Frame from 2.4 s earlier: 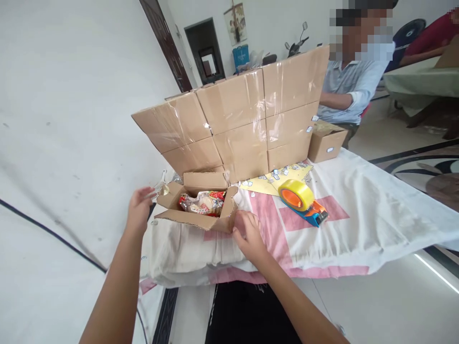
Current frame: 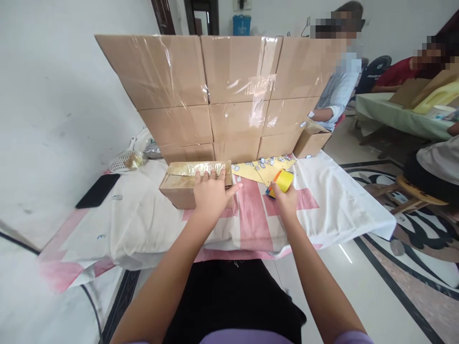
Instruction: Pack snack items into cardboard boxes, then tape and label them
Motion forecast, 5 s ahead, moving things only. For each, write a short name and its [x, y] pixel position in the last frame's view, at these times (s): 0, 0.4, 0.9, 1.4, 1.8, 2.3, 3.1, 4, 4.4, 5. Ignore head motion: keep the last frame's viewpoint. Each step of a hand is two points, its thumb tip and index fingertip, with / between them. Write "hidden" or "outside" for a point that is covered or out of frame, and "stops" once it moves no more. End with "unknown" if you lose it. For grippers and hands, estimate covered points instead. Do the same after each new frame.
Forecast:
orange and blue tape dispenser with yellow roll: [280, 183] [279, 195] [276, 220] [264, 213] [264, 214] [272, 215] [271, 212] [258, 218] [255, 222] [253, 243]
strip of clear tape: hidden hidden hidden hidden hidden hidden hidden [243, 251] [242, 262] [240, 299]
left hand: [239, 187]/[225, 172] [236, 188]/[227, 175] [266, 222]/[273, 203] [259, 221]/[259, 200] [233, 220]/[231, 207] [264, 237]/[266, 240] [259, 238]/[256, 250] [242, 253]/[243, 263] [241, 259]/[243, 267] [237, 291]/[240, 299]
right hand: [273, 183]/[277, 183] [285, 191]/[282, 190] [296, 199]/[280, 207] [261, 225]/[253, 204] [278, 217]/[265, 211] [286, 214]/[274, 211] [279, 203]/[275, 200] [255, 210]/[256, 209] [268, 205]/[257, 215] [269, 217]/[258, 230]

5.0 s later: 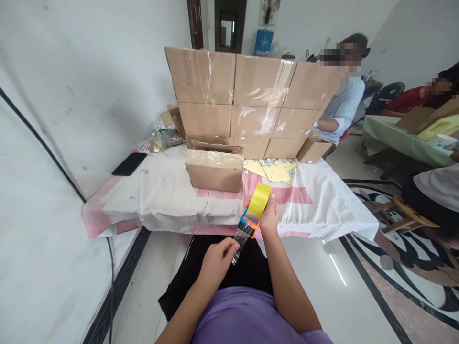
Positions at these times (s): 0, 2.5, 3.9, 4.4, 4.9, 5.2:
orange and blue tape dispenser with yellow roll: [254, 210] hidden [278, 181] stops
strip of clear tape: [239, 248] hidden [187, 133] [195, 148] [195, 148] [194, 151]
left hand: [237, 244]/[238, 253] [178, 173]/[176, 168] [203, 158]/[206, 154] [209, 162]/[211, 158] [189, 151]/[190, 154] [189, 151]/[189, 156]

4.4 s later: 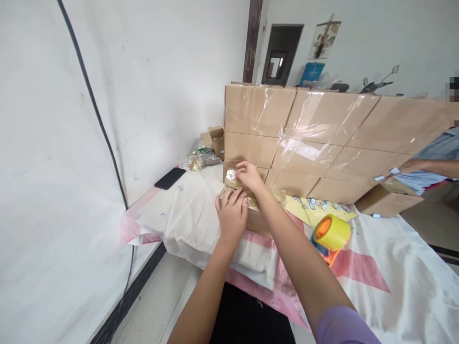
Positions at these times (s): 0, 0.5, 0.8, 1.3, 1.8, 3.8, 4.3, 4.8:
left hand: [244, 200]/[247, 194] [226, 182]/[226, 184] [226, 185]/[225, 188] [228, 193]/[225, 194] [228, 195]/[222, 189] [227, 191]/[232, 185] stops

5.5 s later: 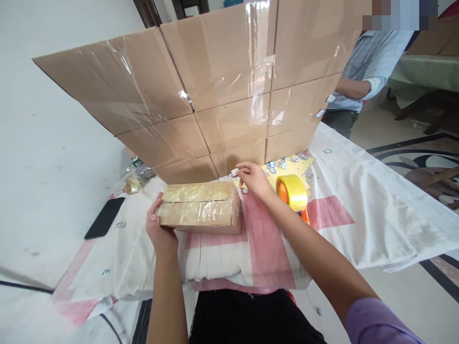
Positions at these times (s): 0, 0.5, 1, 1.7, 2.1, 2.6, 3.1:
small blue-bordered white label: [235, 173] [244, 214] [239, 211] [239, 210] [238, 212] [238, 214] [239, 216]
right hand: [238, 172]/[235, 170] [245, 214]/[241, 210] [242, 218]/[237, 211] [244, 223]/[238, 205] [242, 225]/[236, 207] [244, 224]/[236, 215] [239, 227]/[240, 204]

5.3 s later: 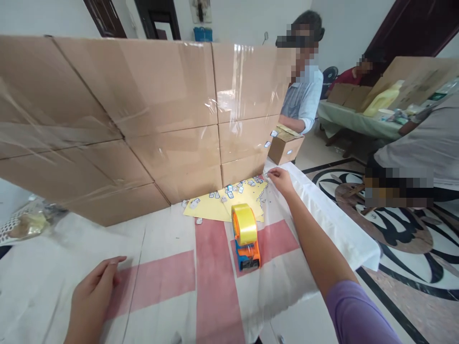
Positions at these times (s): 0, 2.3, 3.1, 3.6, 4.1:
empty cardboard box with torn flaps: hidden outside [84, 325] [79, 333] [82, 331]
right hand: [268, 176]/[266, 173] [79, 340]/[107, 262] [155, 265]/[156, 244] [149, 273]/[153, 249] [153, 270]/[157, 254]

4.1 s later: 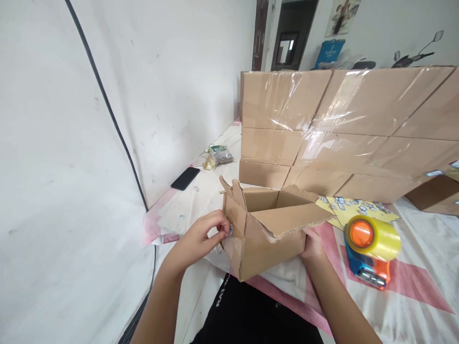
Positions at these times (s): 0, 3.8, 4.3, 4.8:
empty cardboard box with torn flaps: [270, 227] [250, 238] [246, 221] [243, 210]
left hand: [228, 231]/[228, 234] [254, 203]/[251, 203] unknown
right hand: [298, 223]/[289, 215] [293, 236]/[280, 231] unknown

